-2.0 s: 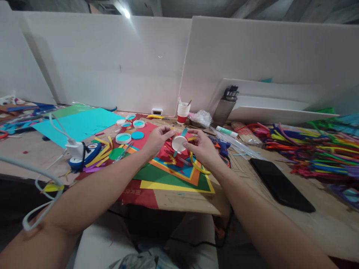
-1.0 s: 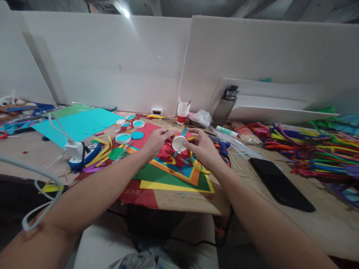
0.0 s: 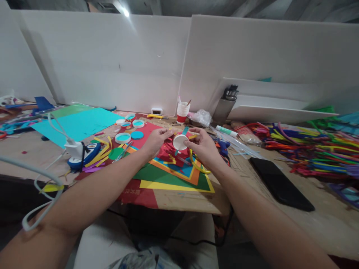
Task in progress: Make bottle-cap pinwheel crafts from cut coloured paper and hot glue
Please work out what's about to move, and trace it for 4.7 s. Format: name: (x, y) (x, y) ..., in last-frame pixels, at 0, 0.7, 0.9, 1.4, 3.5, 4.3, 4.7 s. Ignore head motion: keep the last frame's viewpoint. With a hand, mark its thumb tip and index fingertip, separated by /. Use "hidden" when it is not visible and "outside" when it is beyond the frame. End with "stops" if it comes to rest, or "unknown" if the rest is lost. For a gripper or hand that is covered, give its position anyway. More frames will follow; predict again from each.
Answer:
round pinwheel craft with purple disc and paper blades: (181, 142) (181, 142) (180, 141) (181, 141) (174, 132) stops
blue hot glue gun: (222, 146) (222, 146) (222, 146) (222, 146) (231, 134) (213, 125) (215, 126)
left hand: (177, 129)/(177, 134) (182, 139)/(180, 131) (181, 137)/(177, 129) (182, 138)/(178, 139) (172, 133)/(171, 132) (169, 128)/(170, 128) (172, 131)/(171, 129)
right hand: (184, 141)/(188, 130) (183, 141)/(190, 130) (182, 139)/(190, 128) (184, 139)/(190, 128) (221, 141)/(224, 140) (205, 135)/(203, 134) (208, 134)/(207, 132)

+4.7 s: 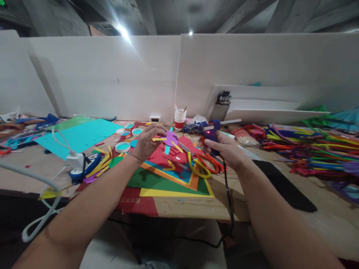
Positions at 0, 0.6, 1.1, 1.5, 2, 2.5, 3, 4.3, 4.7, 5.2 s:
round pinwheel craft with purple disc and paper blades: (171, 140) (171, 140) (171, 140) (171, 140) (169, 135) (170, 133) (168, 132) (170, 134) (168, 138) (167, 142)
blue hot glue gun: (209, 132) (208, 133) (208, 133) (207, 133) (212, 131) (217, 141) (222, 149) stops
short yellow paper strip: (171, 165) (171, 165) (171, 165) (171, 165) (171, 165) (171, 165) hidden (186, 135) (181, 137) (179, 139)
left hand: (169, 138)/(168, 137) (170, 139)/(168, 138) (169, 140)/(169, 138) (169, 140)/(168, 138) (166, 135)/(166, 133) (162, 134)/(165, 130) (161, 133)/(164, 130) (169, 134)/(170, 135) (169, 139)/(169, 139) (170, 144)/(167, 139)

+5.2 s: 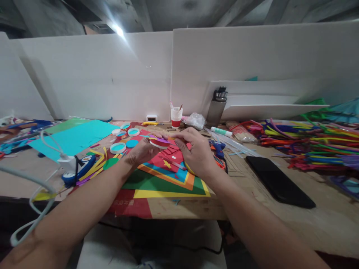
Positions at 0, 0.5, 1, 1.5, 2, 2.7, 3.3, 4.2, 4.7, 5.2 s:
round pinwheel craft with purple disc and paper blades: (160, 142) (161, 139) (163, 136) (165, 132) (166, 134) (167, 136) (166, 135) (167, 136) (167, 136) (163, 135)
short yellow paper strip: (170, 138) (173, 138) (176, 137) (177, 136) (177, 137) (179, 138) (177, 137) (178, 138) (178, 139) hidden
left hand: (163, 144)/(160, 138) (163, 143)/(164, 138) (163, 138)/(164, 138) (163, 136)/(165, 134) (165, 136)/(166, 136) (166, 138)/(167, 137) (166, 138)/(167, 138) (166, 138)/(168, 138) (167, 139)/(167, 138) (164, 136)/(161, 136)
right hand: (178, 139)/(170, 137) (176, 141)/(168, 141) (174, 144)/(171, 134) (173, 142)/(175, 128) (173, 142)/(176, 128) (173, 142)/(175, 130) (173, 143)/(171, 139) (175, 141)/(173, 138) (172, 144)/(170, 135) (179, 138)/(181, 134)

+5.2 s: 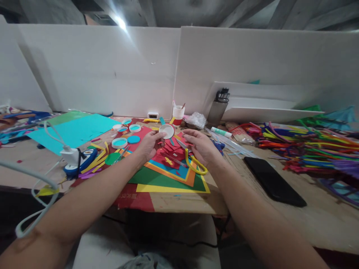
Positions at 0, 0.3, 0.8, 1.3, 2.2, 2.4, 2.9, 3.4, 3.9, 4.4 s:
round pinwheel craft with purple disc and paper blades: (167, 132) (164, 130) (159, 128) (161, 130) stops
left hand: (167, 133)/(164, 133) (164, 132)/(160, 133) (159, 130)/(155, 131) stops
right hand: (183, 135)/(184, 132) (184, 135)/(185, 137) (171, 153)/(171, 154) (172, 165)/(171, 165) (171, 162)/(171, 161) (173, 162)/(173, 164) (172, 163)/(172, 165) (170, 165)/(168, 163) (172, 160)/(171, 162) (170, 157)/(166, 158)

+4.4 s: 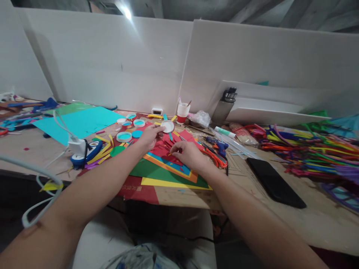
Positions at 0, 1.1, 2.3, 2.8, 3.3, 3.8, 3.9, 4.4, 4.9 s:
round pinwheel craft with purple disc and paper blades: (167, 126) (166, 123) (172, 135) (173, 138) (173, 138) (173, 139) (173, 139) (173, 140) (173, 132)
blue hot glue gun: (220, 146) (217, 143) (223, 128) (216, 129) (215, 130) (215, 130) (215, 130) (215, 131) (220, 129)
left hand: (166, 128)/(163, 127) (164, 125)/(161, 125) (172, 133)/(169, 128) (170, 134)/(171, 130) (172, 135)/(171, 131) (171, 134)/(172, 131) (172, 134)/(172, 131) (173, 136)/(172, 132) (171, 132)/(169, 125)
right hand: (174, 153)/(170, 154) (213, 148)/(219, 150) (213, 136)/(212, 136) (209, 139)/(209, 140) (207, 139)/(207, 140) (208, 139)/(207, 139) (208, 139)/(207, 139) (207, 140)/(206, 139) (211, 136)/(210, 135)

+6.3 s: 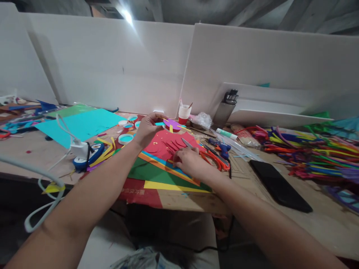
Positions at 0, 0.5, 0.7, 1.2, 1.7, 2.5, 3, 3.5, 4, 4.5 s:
round pinwheel craft with purple disc and paper blades: (172, 126) (171, 127) (173, 130) (176, 140) (177, 142) (176, 140) (174, 134) (177, 125) (185, 137) (185, 138)
short yellow paper strip: hidden hidden hidden (195, 132) (192, 135) (190, 135) (192, 129) (193, 125) (194, 127) (194, 129)
left hand: (169, 126)/(167, 119) (171, 128)/(168, 120) (171, 131)/(167, 123) (177, 139)/(174, 132) (178, 141)/(176, 133) (178, 137)/(174, 131) (179, 135)/(176, 130) (175, 129)/(172, 128) (183, 138)/(181, 138) (184, 138)/(182, 139)
right hand: (176, 163)/(176, 163) (178, 162)/(176, 163) (184, 154)/(182, 153) (196, 130)/(196, 131) (190, 135)/(190, 134) (188, 138)/(182, 136) (186, 140)/(183, 133) (192, 131)/(193, 125) (187, 137)/(190, 128) (187, 138)/(189, 130)

